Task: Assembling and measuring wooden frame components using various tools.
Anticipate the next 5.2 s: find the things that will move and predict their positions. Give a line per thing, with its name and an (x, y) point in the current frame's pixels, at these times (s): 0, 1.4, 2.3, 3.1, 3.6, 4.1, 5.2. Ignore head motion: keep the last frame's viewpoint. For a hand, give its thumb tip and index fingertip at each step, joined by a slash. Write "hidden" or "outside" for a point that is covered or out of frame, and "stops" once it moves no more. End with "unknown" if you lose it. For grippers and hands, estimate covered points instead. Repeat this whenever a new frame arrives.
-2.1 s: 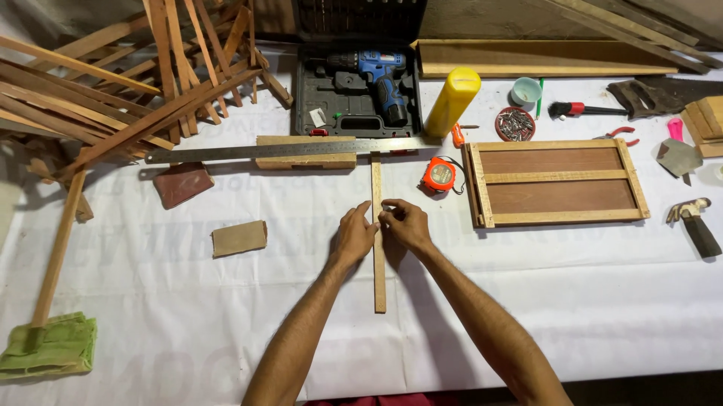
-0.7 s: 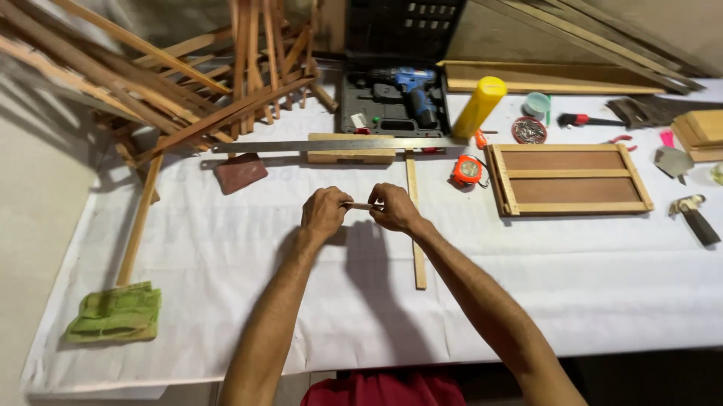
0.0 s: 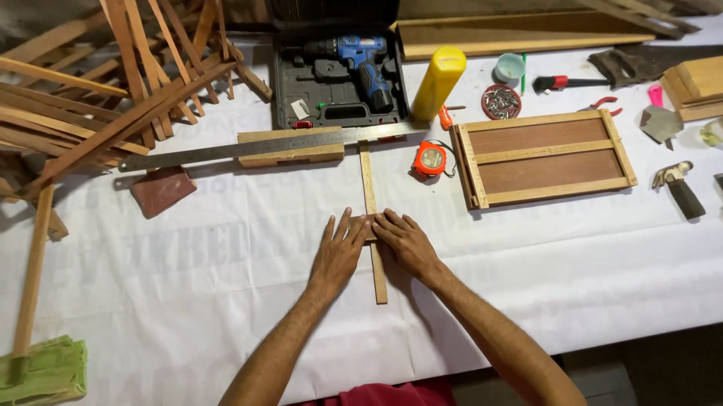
tan folded sandpaper: (368, 230) (371, 238) (366, 193) (366, 213) (363, 175) (367, 231) (361, 197)
left hand: (347, 242)/(367, 222) (357, 249)/(369, 231) (341, 209)/(362, 186) (345, 228)/(364, 206) (343, 189)/(359, 170) (342, 246)/(364, 223) (341, 210)/(358, 189)
right hand: (385, 240)/(373, 222) (393, 251)/(379, 234) (380, 204)/(371, 186) (385, 223)/(370, 205) (376, 185)/(369, 172) (383, 238)/(371, 222) (375, 204)/(365, 188)

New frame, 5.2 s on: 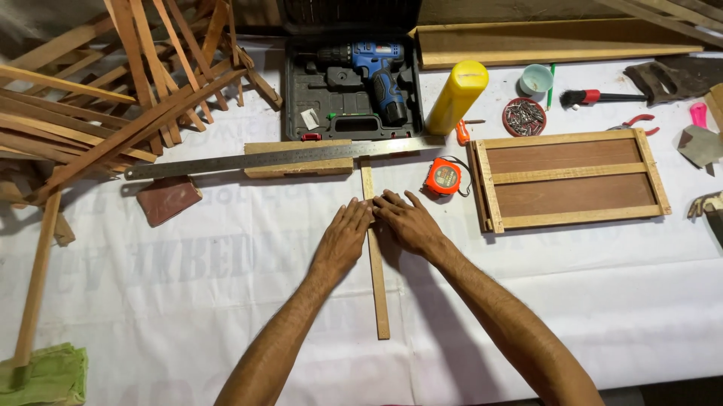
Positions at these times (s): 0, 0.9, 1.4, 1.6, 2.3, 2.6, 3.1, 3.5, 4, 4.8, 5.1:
short light wooden strip: (374, 247) (374, 247) (374, 247) (374, 247) (374, 247) (374, 247) (373, 241) (409, 244) (414, 236) (349, 244) (349, 244)
tan folded sandpaper: (371, 213) (370, 204) (362, 194) (334, 216) (224, 238) (228, 241) (219, 243) stops
left hand: (348, 229)/(368, 207) (354, 217)/(366, 198) (348, 200)/(350, 192) (315, 206)/(311, 202) (199, 249)/(182, 232) (217, 242)/(195, 227) (323, 228)/(315, 218) (376, 247)/(369, 228) (386, 235)/(387, 224) (366, 230)/(361, 208) (418, 192)/(419, 162)
right hand: (385, 223)/(375, 205) (392, 222)/(375, 200) (378, 199)/(371, 187) (353, 208)/(352, 201) (242, 233)/(247, 218) (273, 229)/(279, 212) (362, 239)/(384, 217) (405, 258)/(421, 241) (436, 248)/(436, 237) (407, 220)/(414, 200) (433, 191)/(449, 156)

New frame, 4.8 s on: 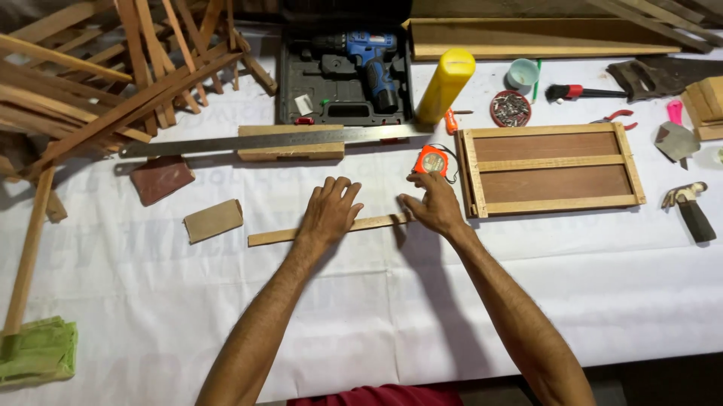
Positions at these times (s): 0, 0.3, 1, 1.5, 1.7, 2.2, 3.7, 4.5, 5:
orange tape measure: (430, 164) (437, 154) (414, 171) (351, 224) (321, 231) (372, 214) (407, 211) (454, 209) (457, 213)
left hand: (360, 208)/(357, 187) (413, 174)/(414, 145) (397, 176)/(399, 164) (337, 212)/(339, 217) (306, 228)/(304, 229) (258, 225)/(247, 230) (350, 213)/(339, 220) (348, 218)/(335, 222) (343, 214)/(336, 218)
right hand: (401, 200)/(408, 181) (427, 174)/(444, 139) (403, 191)/(416, 155) (345, 227)/(349, 217) (308, 250)/(307, 230) (360, 221)/(371, 217) (392, 219)/(400, 208) (439, 220)/(459, 203) (440, 228)/(452, 204)

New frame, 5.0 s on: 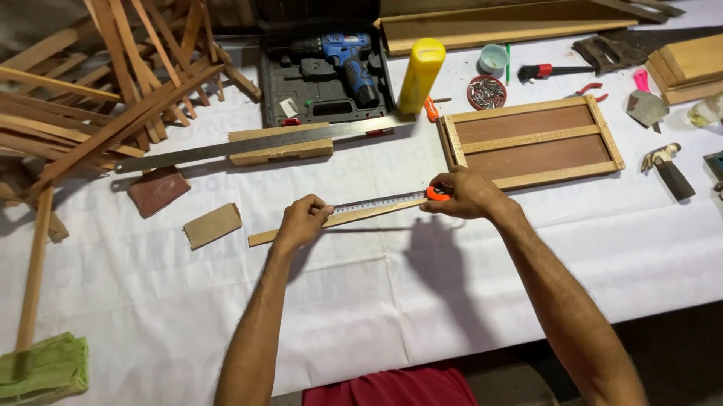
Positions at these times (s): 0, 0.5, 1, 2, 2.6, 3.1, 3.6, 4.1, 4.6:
short light wooden strip: (341, 219) (341, 219) (341, 219) (256, 218) (207, 203) (215, 194) (217, 201) stops
orange tape measure: (439, 193) (359, 170) (366, 151) (370, 146) stops
dark red sandpaper: (158, 191) (158, 191) (158, 191) (158, 191) (158, 191) (158, 191) (163, 176) (167, 186) (217, 222)
left hand: (332, 208)/(326, 214) (343, 166)/(343, 159) (333, 171)/(332, 164) (253, 227)/(250, 214) (198, 213)/(193, 200) (204, 200)/(200, 187) (174, 186)/(152, 172) (153, 187)/(130, 176) (197, 221)/(187, 208)
right hand: (425, 208)/(434, 186) (353, 192)/(353, 159) (355, 173)/(362, 138) (329, 211)/(320, 207) (274, 188)/(266, 180) (276, 181)/(267, 174) (240, 177)/(247, 174) (181, 180)/(194, 181) (227, 215)/(242, 208)

